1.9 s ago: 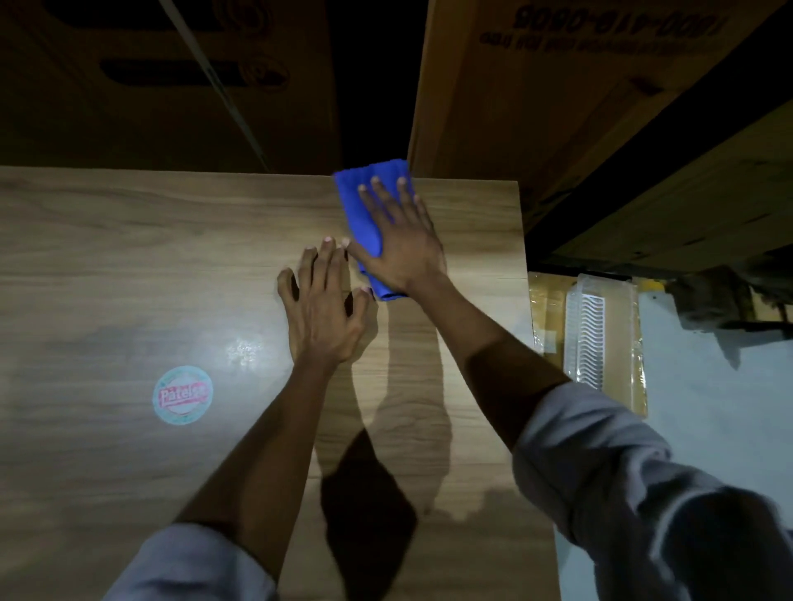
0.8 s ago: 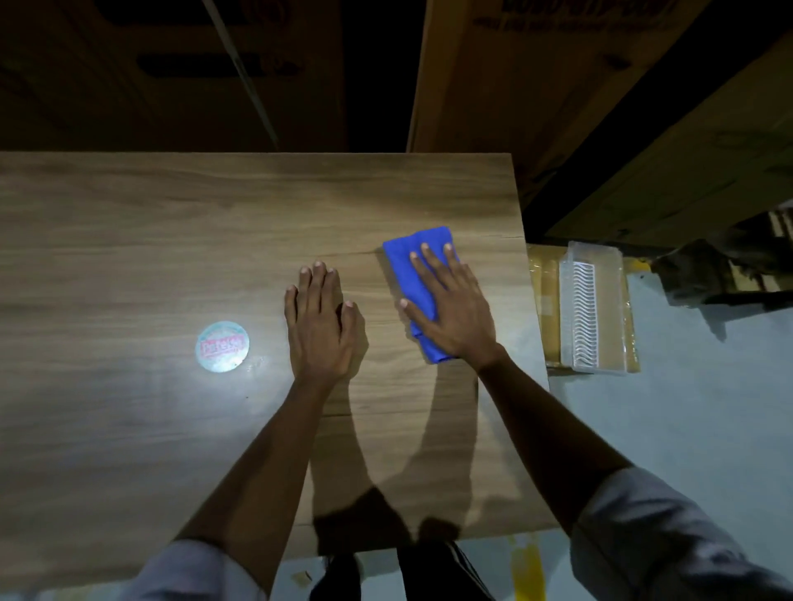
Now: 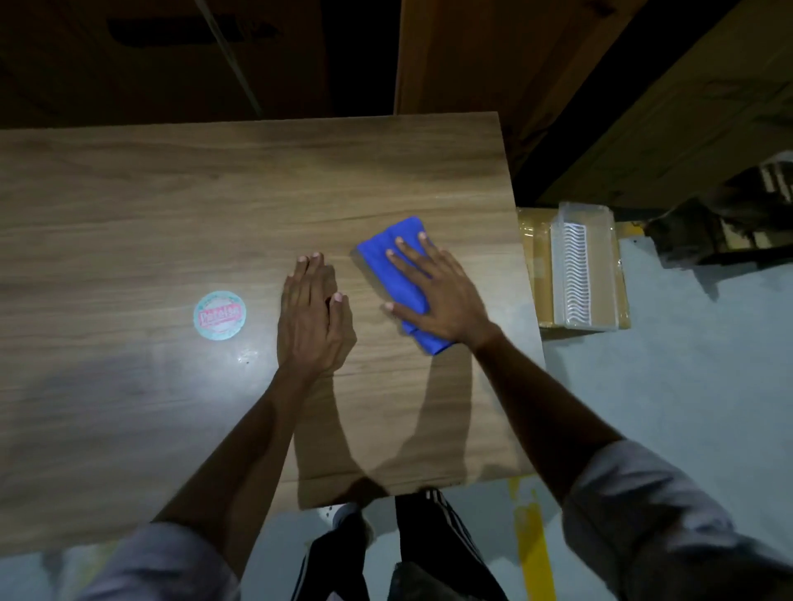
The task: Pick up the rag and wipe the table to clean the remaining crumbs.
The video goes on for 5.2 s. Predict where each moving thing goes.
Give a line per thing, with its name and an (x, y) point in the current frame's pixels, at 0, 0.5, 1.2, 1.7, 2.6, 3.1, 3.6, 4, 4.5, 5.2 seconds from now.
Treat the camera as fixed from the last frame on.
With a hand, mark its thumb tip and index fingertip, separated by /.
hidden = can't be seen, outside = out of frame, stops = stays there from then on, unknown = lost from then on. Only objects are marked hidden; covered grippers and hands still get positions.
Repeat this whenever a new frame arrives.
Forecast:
blue cloth rag: (411, 284) (324, 311) (349, 311) (395, 350) (383, 384) (321, 447) (356, 369) (259, 436) (358, 418) (260, 461)
left hand: (331, 293)/(319, 261) (312, 326)/(288, 294) (325, 370)/(300, 328) (313, 382)/(293, 341) (308, 419)/(292, 374) (295, 420)/(274, 377) (276, 425)/(255, 384) (265, 441)/(240, 395) (222, 424)/(226, 404) (229, 417)/(219, 387)
right hand: (389, 303)/(395, 249) (311, 328)/(309, 278) (319, 323)/(340, 273) (373, 372)/(380, 318) (357, 404)/(369, 347) (305, 468)/(301, 415) (330, 379)/(347, 330) (242, 457)/(246, 402) (333, 420)/(351, 373) (249, 477)/(241, 430)

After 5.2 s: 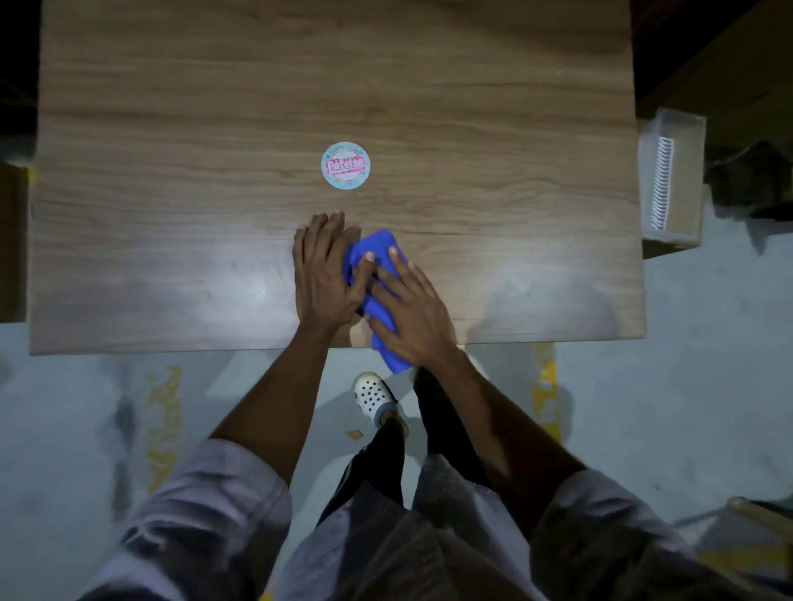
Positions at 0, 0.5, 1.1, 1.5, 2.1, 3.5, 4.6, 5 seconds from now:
blue cloth rag: (383, 297) (495, 207) (381, 181) (489, 168) (418, 85) (440, 89) (466, 75) (454, 4)
left hand: (364, 250)/(350, 227) (402, 201)/(385, 171) (368, 148)/(344, 136) (415, 122)/(391, 92) (395, 100)/(380, 73) (412, 56)/(387, 37) (408, 59)/(378, 31) (413, 57)/(377, 34)
right hand: (372, 310)/(368, 268) (475, 202)/(503, 168) (374, 188)/(371, 147) (481, 166)/(494, 133) (402, 88)/(413, 48) (434, 94)/(438, 55) (455, 77)/(466, 37) outside

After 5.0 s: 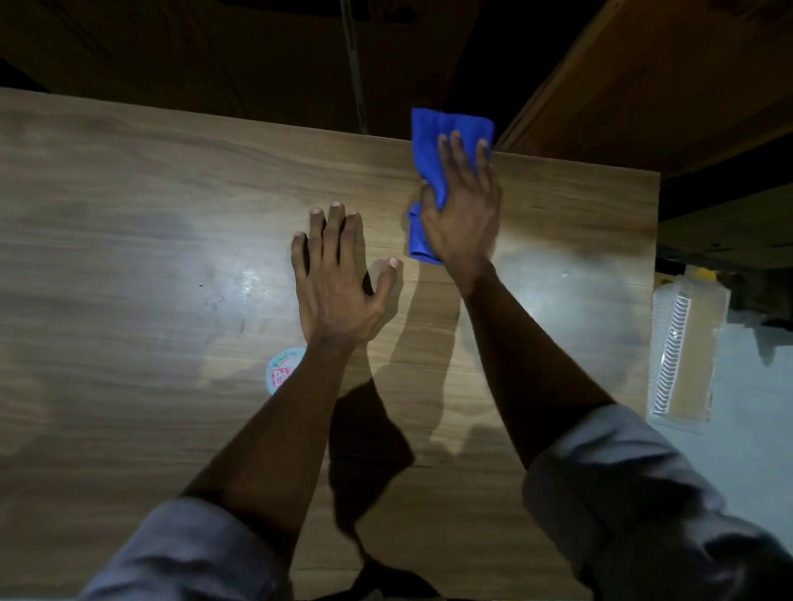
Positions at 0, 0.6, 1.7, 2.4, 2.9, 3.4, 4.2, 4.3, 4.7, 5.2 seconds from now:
blue cloth rag: (446, 186) (399, 283) (314, 277) (257, 179) (286, 264) (242, 164) (287, 221) (259, 217) (170, 288) (324, 320)
left hand: (387, 255)/(348, 216) (365, 268)/(353, 228) (264, 256)/(247, 199) (193, 229)/(167, 179) (163, 225)/(163, 180) (164, 221)/(165, 183) (168, 252)/(139, 209) (167, 251)/(136, 210) (134, 261)/(123, 225) (169, 330)/(139, 278)
right hand: (426, 182)/(452, 137) (391, 286)/(396, 241) (304, 282)/(315, 234) (238, 184)/(252, 133) (274, 268)/(288, 220) (221, 163)/(235, 112) (264, 214)/(288, 171) (240, 209)/(259, 168) (155, 279)/(173, 243) (307, 313)/(337, 277)

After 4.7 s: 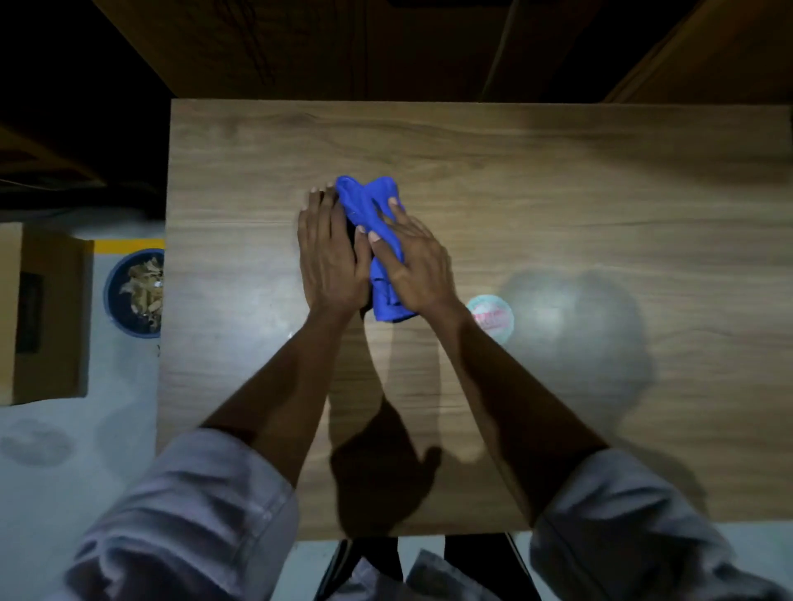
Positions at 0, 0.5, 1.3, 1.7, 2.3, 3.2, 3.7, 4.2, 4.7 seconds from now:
blue cloth rag: (380, 247) (514, 263) (383, 329) (483, 370) (382, 318) (482, 376) (354, 401) (494, 399) (365, 398)
left hand: (354, 224)/(332, 198) (378, 286)/(348, 243) (351, 302)/(337, 275) (370, 336)/(349, 292) (353, 335)/(351, 315) (355, 425)/(323, 380) (337, 433)/(318, 383) (361, 425)/(322, 378) (341, 434)/(323, 382)
right hand: (375, 236)/(380, 207) (502, 257)/(521, 223) (373, 317)/(366, 336) (478, 369)/(496, 327) (374, 328)/(371, 286) (464, 378)/(492, 337) (347, 416)/(349, 364) (478, 400)/(510, 358) (348, 409)/(364, 354)

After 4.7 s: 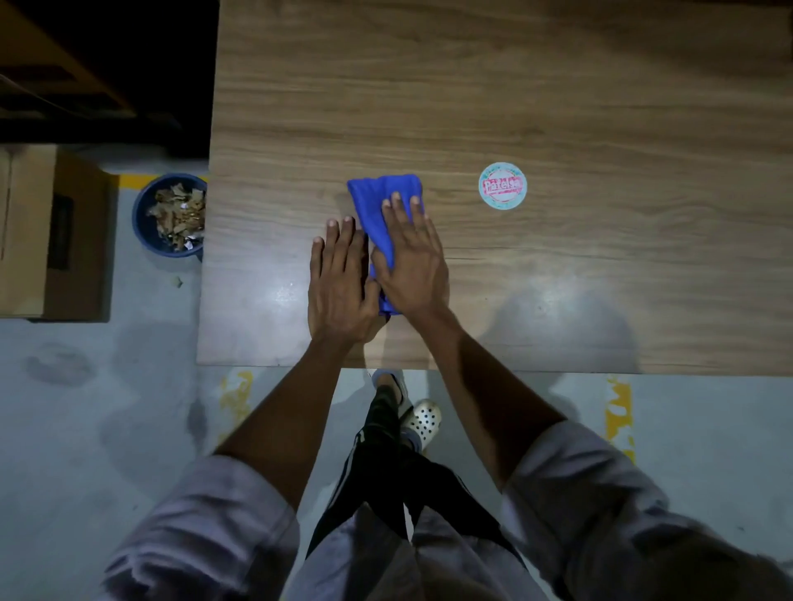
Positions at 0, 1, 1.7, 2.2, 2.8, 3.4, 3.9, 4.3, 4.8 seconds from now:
blue cloth rag: (392, 242) (426, 282) (403, 283) (448, 297) (452, 283) (384, 290) (418, 292) (360, 283) (398, 286)
left hand: (369, 270)/(354, 229) (384, 290)/(372, 258) (367, 302)/(364, 271) (355, 309)/(336, 270) (350, 308)/(336, 272) (346, 308)/(329, 270) (324, 302)/(307, 262) (323, 301)/(310, 262) (309, 288)/(301, 248)
right hand: (377, 247)/(392, 203) (420, 283)/(436, 243) (384, 286)/(397, 249) (417, 305)/(446, 264) (435, 293)/(457, 252) (355, 300)/(378, 256) (389, 302)/(419, 263) (333, 295)/(360, 253) (371, 293)/(401, 256)

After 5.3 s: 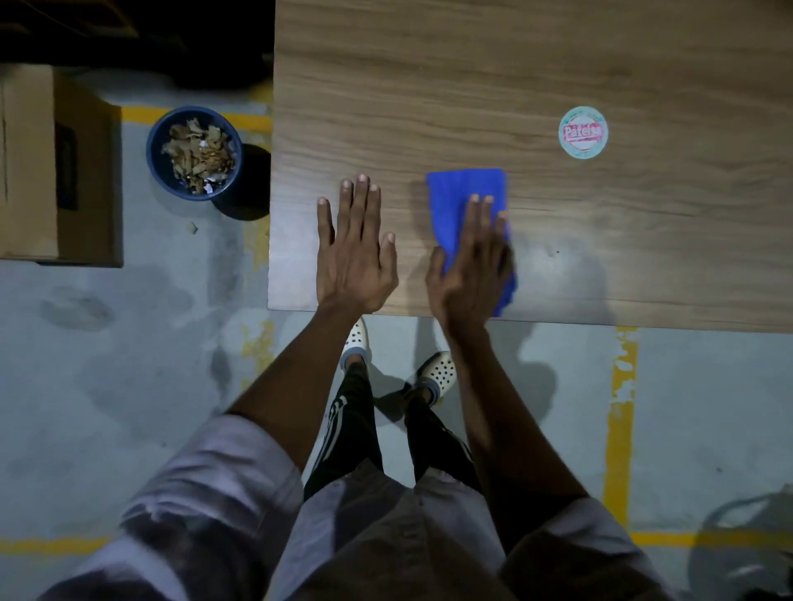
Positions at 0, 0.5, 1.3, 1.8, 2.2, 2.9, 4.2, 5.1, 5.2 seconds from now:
blue cloth rag: (471, 240) (425, 217) (415, 187) (467, 217) (443, 132) (482, 81) (427, 31) (416, 15) (469, 8)
left hand: (385, 233)/(366, 186) (369, 221)/(358, 185) (367, 195)/(357, 150) (377, 182)/(366, 141) (376, 130)/(355, 83) (379, 74)/(357, 29) (382, 15)/outside outside outside
right hand: (448, 243)/(482, 206) (385, 218)/(423, 177) (380, 193)/(411, 151) (440, 217)/(474, 181) (412, 136)/(446, 91) (450, 84)/(482, 42) (408, 28)/outside (397, 17)/outside (447, 9)/outside

